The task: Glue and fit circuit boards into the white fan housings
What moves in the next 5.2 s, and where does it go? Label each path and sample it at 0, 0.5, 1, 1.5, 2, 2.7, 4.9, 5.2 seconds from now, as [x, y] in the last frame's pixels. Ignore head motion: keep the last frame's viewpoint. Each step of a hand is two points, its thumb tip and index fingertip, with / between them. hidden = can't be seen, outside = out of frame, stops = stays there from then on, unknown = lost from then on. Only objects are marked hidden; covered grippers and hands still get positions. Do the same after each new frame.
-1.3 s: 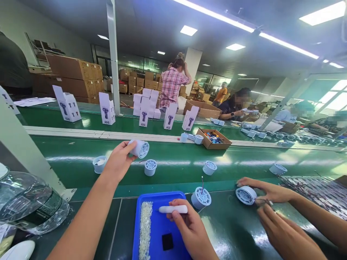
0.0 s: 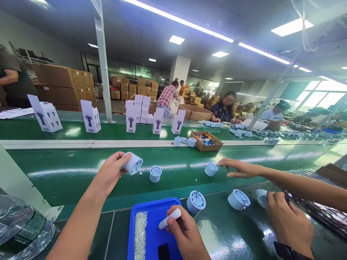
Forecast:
white pen-shaped tool: [170, 219] [171, 220] [185, 221] [200, 239] [196, 240] [178, 229] [193, 201] [203, 205]
pale blue-white fan housing: [133, 163] [133, 164] [138, 164] [141, 167] [141, 166] [167, 169] [184, 168] [152, 168]
left hand: [135, 152]/[129, 160] [135, 153]/[130, 161] [138, 154]/[130, 161] [140, 156]/[132, 161] [141, 156]/[135, 161] [155, 159]/[152, 164] [167, 168]/[153, 165] [145, 174]/[140, 168]
right hand: [171, 217]/[167, 216] [170, 218]/[168, 219] [179, 218]/[181, 228] [195, 229]/[196, 244] [190, 231]/[191, 245] [179, 231]/[176, 225] outside/[341, 225] outside/[309, 200]

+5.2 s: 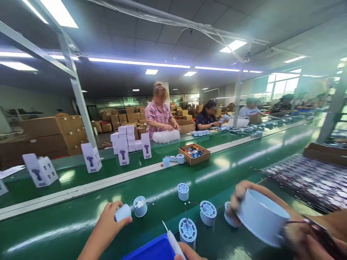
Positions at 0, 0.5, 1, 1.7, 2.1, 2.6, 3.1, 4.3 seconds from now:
white pen-shaped tool: [175, 244] [163, 235] [153, 246] outside outside outside outside outside
pale blue-white fan housing: [123, 212] [116, 216] stops
pale blue-white fan housing: [140, 207] [143, 206] [103, 222] [94, 239] [99, 237] [97, 244] [96, 244] [119, 215]
left hand: [129, 216]/[124, 209] [141, 211]/[145, 210] [106, 217]/[102, 226] [99, 232]/[89, 244] [104, 230]/[95, 242] [102, 235]/[94, 248] [104, 235]/[96, 247] [121, 204]/[121, 210]
right hand: [313, 233]/[266, 207] [277, 156]/[254, 153] [148, 248]/[152, 245] [147, 259]/[147, 258] outside outside outside outside

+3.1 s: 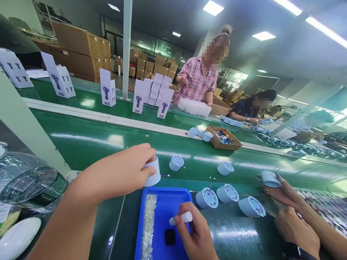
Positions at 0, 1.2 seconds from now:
white pen-shaped tool: [181, 219] [200, 233]
pale blue-white fan housing: [151, 172] [176, 158]
left hand: [155, 167]/[146, 172] [179, 149]/[173, 154]
right hand: [176, 217]/[177, 222] [197, 232]/[198, 237]

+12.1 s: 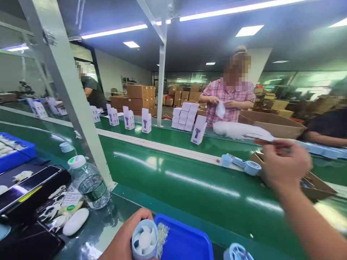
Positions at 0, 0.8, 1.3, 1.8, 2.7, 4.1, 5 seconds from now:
pale blue-white fan housing: [145, 240] outside hidden hidden hidden hidden hidden
black circuit board with orange battery: [269, 144] outside outside outside outside outside outside
left hand: [154, 259]/[149, 226] outside unknown
right hand: [269, 145]/[269, 140] outside unknown

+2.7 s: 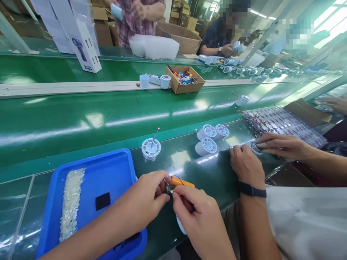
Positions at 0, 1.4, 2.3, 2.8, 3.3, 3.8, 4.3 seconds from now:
pale blue-white fan housing: [182, 223] [182, 223] [182, 223] [182, 223] [171, 216] [192, 201] [204, 177]
black circuit board with orange battery: [175, 186] [185, 188] [183, 182] [178, 183] [171, 180] [173, 172] [173, 171]
left hand: [166, 193]/[171, 189] [173, 197]/[179, 204] [173, 191]/[184, 193] [163, 179]/[173, 179] [155, 187]/[166, 172] [175, 165]/[169, 172] [182, 172]/[174, 164]
right hand: [177, 194]/[173, 198] [183, 194]/[178, 204] [206, 149]/[202, 158] [171, 226]/[181, 197] [174, 217]/[173, 196] [189, 190]/[190, 180] [208, 172]/[197, 167]

